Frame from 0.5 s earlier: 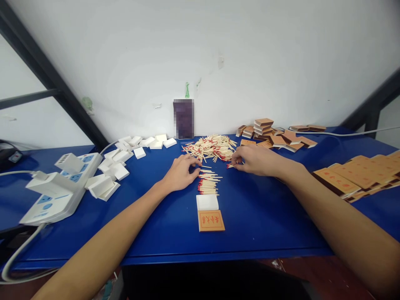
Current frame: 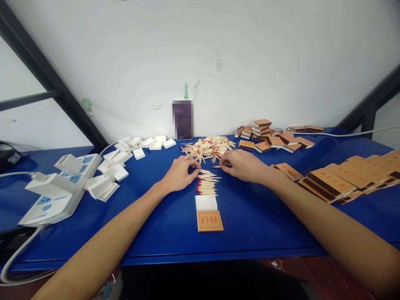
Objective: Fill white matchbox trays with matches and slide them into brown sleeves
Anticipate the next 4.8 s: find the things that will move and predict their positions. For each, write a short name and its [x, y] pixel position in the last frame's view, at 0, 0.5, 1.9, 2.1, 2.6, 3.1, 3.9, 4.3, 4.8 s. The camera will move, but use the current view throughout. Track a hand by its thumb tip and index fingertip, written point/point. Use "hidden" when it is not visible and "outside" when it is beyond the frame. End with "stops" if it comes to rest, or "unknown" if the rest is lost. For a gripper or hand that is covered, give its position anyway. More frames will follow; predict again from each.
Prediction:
white matchbox tray: [206, 203] [206, 203] [206, 203] [206, 204] [181, 189] [177, 182] [203, 196] [205, 193] [205, 194]
bunch of red-tipped matches: [207, 183] [207, 183] [207, 184] [207, 184] [205, 185] [205, 183] [208, 178] stops
left hand: [198, 170]/[200, 171] [200, 168]/[202, 170] [209, 203]/[200, 192] [200, 201]/[197, 198] [179, 184]/[176, 185] [174, 179]/[173, 181] [197, 190]/[195, 192] [203, 190]/[197, 177] [202, 204]/[200, 178]
right hand: [222, 166]/[222, 169] [215, 169]/[208, 172] [206, 193]/[201, 178] [208, 191]/[200, 177] [206, 193]/[198, 176] [202, 194]/[197, 173] [207, 184]/[201, 175] [208, 178]/[202, 175] [209, 176]/[204, 176]

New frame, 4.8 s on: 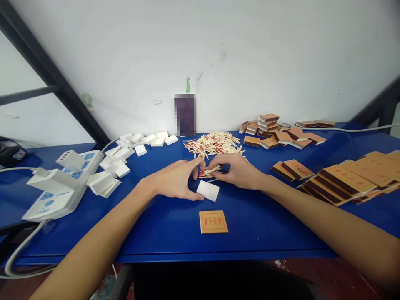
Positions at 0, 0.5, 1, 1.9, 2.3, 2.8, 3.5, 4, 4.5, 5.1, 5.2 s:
bunch of red-tipped matches: [209, 172] [213, 182] [209, 188] stops
left hand: [204, 201]/[203, 175] [206, 200]/[207, 179] [210, 199]/[207, 182] [211, 202]/[205, 191] [211, 201]/[207, 188] [212, 195]/[206, 191] [212, 192]/[212, 191] [215, 192]/[212, 193] [201, 170]/[203, 169] stops
right hand: [212, 173]/[207, 173] [216, 186]/[211, 188] [212, 190]/[206, 194] [223, 191]/[227, 191] [222, 190]/[223, 193] [222, 190]/[217, 192] [216, 190]/[218, 191] [217, 189]/[220, 189] [215, 171]/[212, 169] [208, 176]/[204, 175] [209, 175]/[204, 175]

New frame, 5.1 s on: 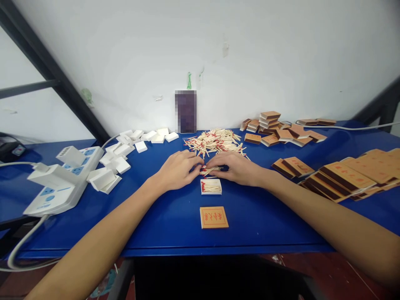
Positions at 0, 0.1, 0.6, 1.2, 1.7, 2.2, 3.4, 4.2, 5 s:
left hand: [201, 166]/[202, 166] [201, 166]/[202, 166] [197, 162]/[201, 163] [207, 196]/[200, 184] [207, 197]/[202, 183] [209, 195]/[207, 184] [205, 179]/[198, 184] [210, 191]/[200, 184] [211, 191]/[200, 185]
right hand: [209, 173]/[204, 172] [209, 172]/[205, 172] [214, 170]/[211, 171] [214, 185]/[210, 189] [213, 188]/[208, 189] [223, 183]/[222, 183] [220, 180]/[221, 184] [216, 186]/[222, 188] [216, 186]/[218, 187]

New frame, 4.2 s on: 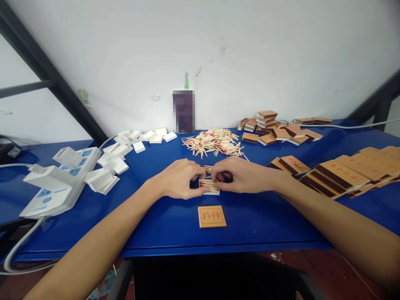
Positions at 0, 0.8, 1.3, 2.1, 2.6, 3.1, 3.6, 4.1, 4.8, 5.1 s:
left hand: [208, 190]/[198, 184] [209, 190]/[198, 184] [206, 190]/[202, 186] [208, 195]/[200, 182] [209, 195]/[198, 183] [205, 178]/[202, 176] [199, 168]/[199, 172] [200, 170]/[201, 173] [202, 168]/[203, 167] [206, 173]/[206, 171]
right hand: [214, 186]/[219, 188] [214, 185]/[216, 187] [213, 171]/[207, 169] [219, 179]/[214, 181] [209, 186]/[206, 188] [215, 168]/[211, 167] [208, 172]/[208, 172] [213, 169]/[207, 166] [215, 178]/[212, 179] [209, 189]/[208, 192]

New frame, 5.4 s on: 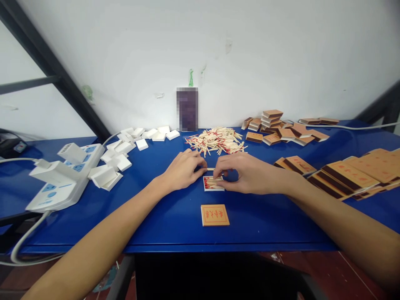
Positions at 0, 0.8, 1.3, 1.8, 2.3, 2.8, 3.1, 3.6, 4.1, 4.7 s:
single red-tipped match: hidden hidden hidden [216, 171] [225, 196] [227, 195] [227, 182] [218, 159] hidden hidden
left hand: [207, 169]/[205, 170] [201, 170]/[195, 171] [197, 169]/[194, 171] [208, 184]/[204, 188] [203, 197]/[197, 176] [205, 195]/[200, 180] [207, 193]/[198, 179] [207, 192]/[201, 179] [211, 191]/[203, 177] [211, 191]/[209, 172]
right hand: [218, 184]/[216, 184] [211, 187]/[217, 189] [214, 178]/[218, 178] [223, 170]/[225, 173] [216, 172]/[219, 174] [223, 197]/[235, 197] [232, 184]/[235, 187] [219, 161]/[219, 162] [211, 171]/[211, 172] [219, 168]/[216, 167]

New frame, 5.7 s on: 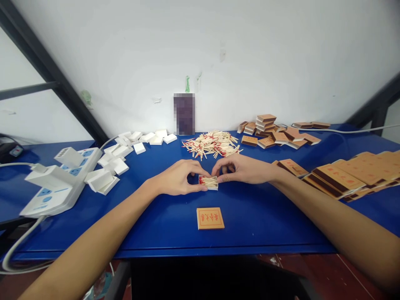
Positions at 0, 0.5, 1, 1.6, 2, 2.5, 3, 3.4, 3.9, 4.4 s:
white matchbox tray: [209, 183] [209, 182] [209, 183] [209, 183] [209, 183] [209, 184] [209, 183] [207, 179] [209, 175] [209, 175]
brown matchbox sleeve: [210, 218] [210, 218] [210, 218] [210, 218] [210, 218] [210, 218] [210, 218] [225, 190] [227, 174] [226, 174]
left hand: [209, 190]/[213, 180] [210, 191]/[212, 178] [206, 183]/[210, 179] [206, 178]/[210, 178] [204, 174]/[198, 178] [206, 175]/[197, 179] [204, 168]/[200, 176] [203, 186]/[208, 173] [205, 181]/[209, 170] [204, 179]/[209, 172]
right hand: [216, 182]/[212, 179] [213, 181]/[211, 178] [209, 179]/[213, 178] [209, 182]/[213, 179] [206, 174]/[211, 177] [205, 178]/[209, 178] [209, 188]/[210, 182] [225, 202]/[215, 189] [225, 182]/[221, 174] [223, 183]/[219, 172]

